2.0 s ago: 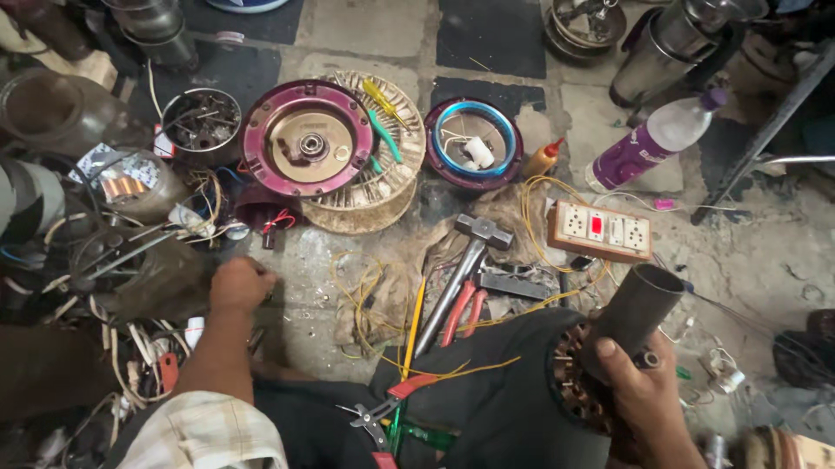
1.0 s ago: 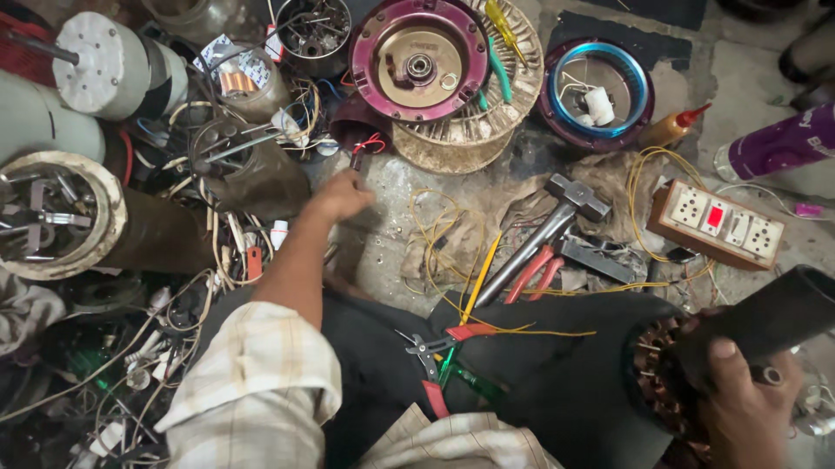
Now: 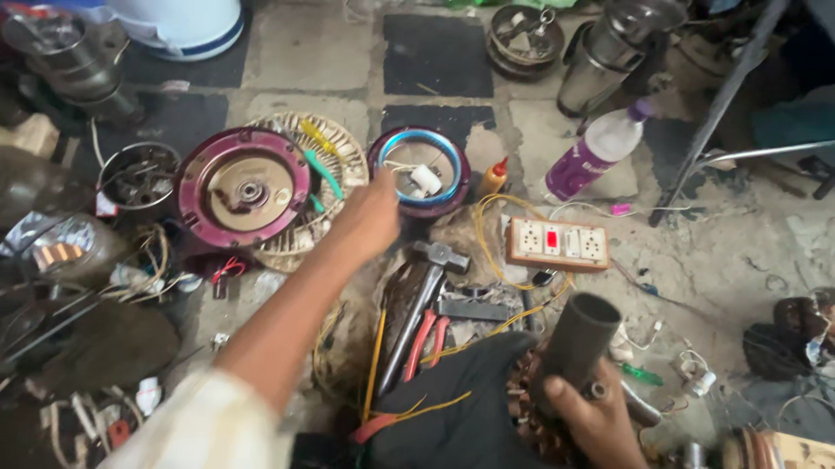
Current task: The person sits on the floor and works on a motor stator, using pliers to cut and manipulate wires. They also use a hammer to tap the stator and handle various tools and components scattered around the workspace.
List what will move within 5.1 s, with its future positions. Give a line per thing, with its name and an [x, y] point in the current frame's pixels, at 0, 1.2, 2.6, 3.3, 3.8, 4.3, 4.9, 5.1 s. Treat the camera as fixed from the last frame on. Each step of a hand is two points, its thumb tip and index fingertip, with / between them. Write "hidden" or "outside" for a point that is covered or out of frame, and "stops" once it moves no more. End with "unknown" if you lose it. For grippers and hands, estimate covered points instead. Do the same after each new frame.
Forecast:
motor stator with copper windings and blue rim: [541, 401] [514, 404] [512, 410] [513, 406] [518, 407] [514, 410] [517, 408] [522, 413]
dark metal pipe: [574, 348] [553, 327] [551, 332] [548, 324] [550, 333] [546, 334] [552, 331] [557, 331]
left hand: [385, 209]/[384, 187] [216, 348]/[201, 324] [242, 338]/[226, 329] [234, 326]/[204, 316] [224, 339]/[214, 331] [201, 335]/[197, 330] [243, 328]/[242, 331] [249, 322]/[255, 325]
right hand: [551, 385]/[551, 358] [528, 355]/[530, 346] [527, 359]/[531, 348] [527, 351]/[532, 351] [535, 355]/[538, 354] stops

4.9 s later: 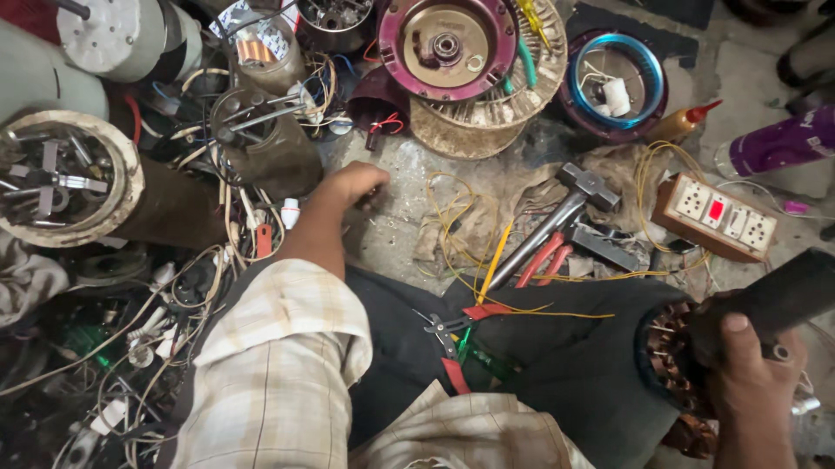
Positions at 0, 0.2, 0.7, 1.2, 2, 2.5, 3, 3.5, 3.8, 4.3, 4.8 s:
motor stator with copper windings and blue rim: [678, 354] [684, 360] [690, 358] [697, 363] [703, 376] [708, 355] [515, 318] [568, 231] [531, 185] [476, 162] [560, 196]
dark metal pipe: [767, 300] [775, 302] [789, 306] [783, 321] [778, 343] [811, 312] [498, 214] [391, 155] [388, 153] [392, 154] [374, 138]
left hand: [386, 183]/[381, 186] [391, 180]/[394, 186] [394, 232]/[394, 219] [427, 203]/[427, 208] [640, 53]/[639, 58] [533, 272]/[545, 251] [513, 252]/[499, 179] [396, 177]/[393, 144] [389, 177]/[370, 136] [399, 175]/[388, 131] [382, 152]/[365, 115]
right hand: [735, 321]/[729, 313] [740, 318]/[731, 315] [744, 323]/[736, 310] [737, 334]/[729, 319] [740, 361]/[738, 342] [774, 331]/[755, 308] [533, 261]/[517, 234] [648, 165]/[634, 136] [610, 120]/[599, 92] [540, 97]/[534, 79] [601, 139]/[591, 118]

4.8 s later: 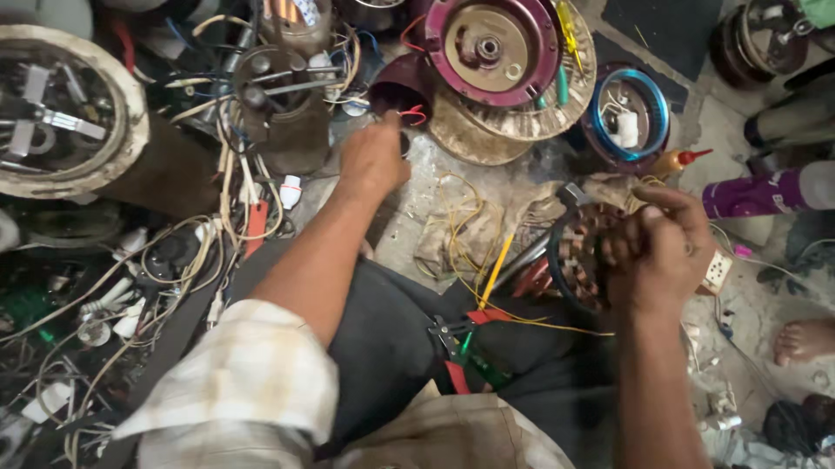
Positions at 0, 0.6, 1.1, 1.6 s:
motor stator with copper windings and blue rim: [594, 257] [617, 295] [741, 404] [742, 416]
dark metal pipe: [397, 147] [660, 228] outside [819, 386]
tangled thin yellow wire: [462, 232] [462, 232] [527, 261] [560, 401]
left hand: [402, 163]/[392, 121] [559, 170]/[553, 146] [520, 312]/[537, 305] outside/[586, 438]
right hand: [648, 213]/[642, 189] [664, 226]/[676, 223] outside outside

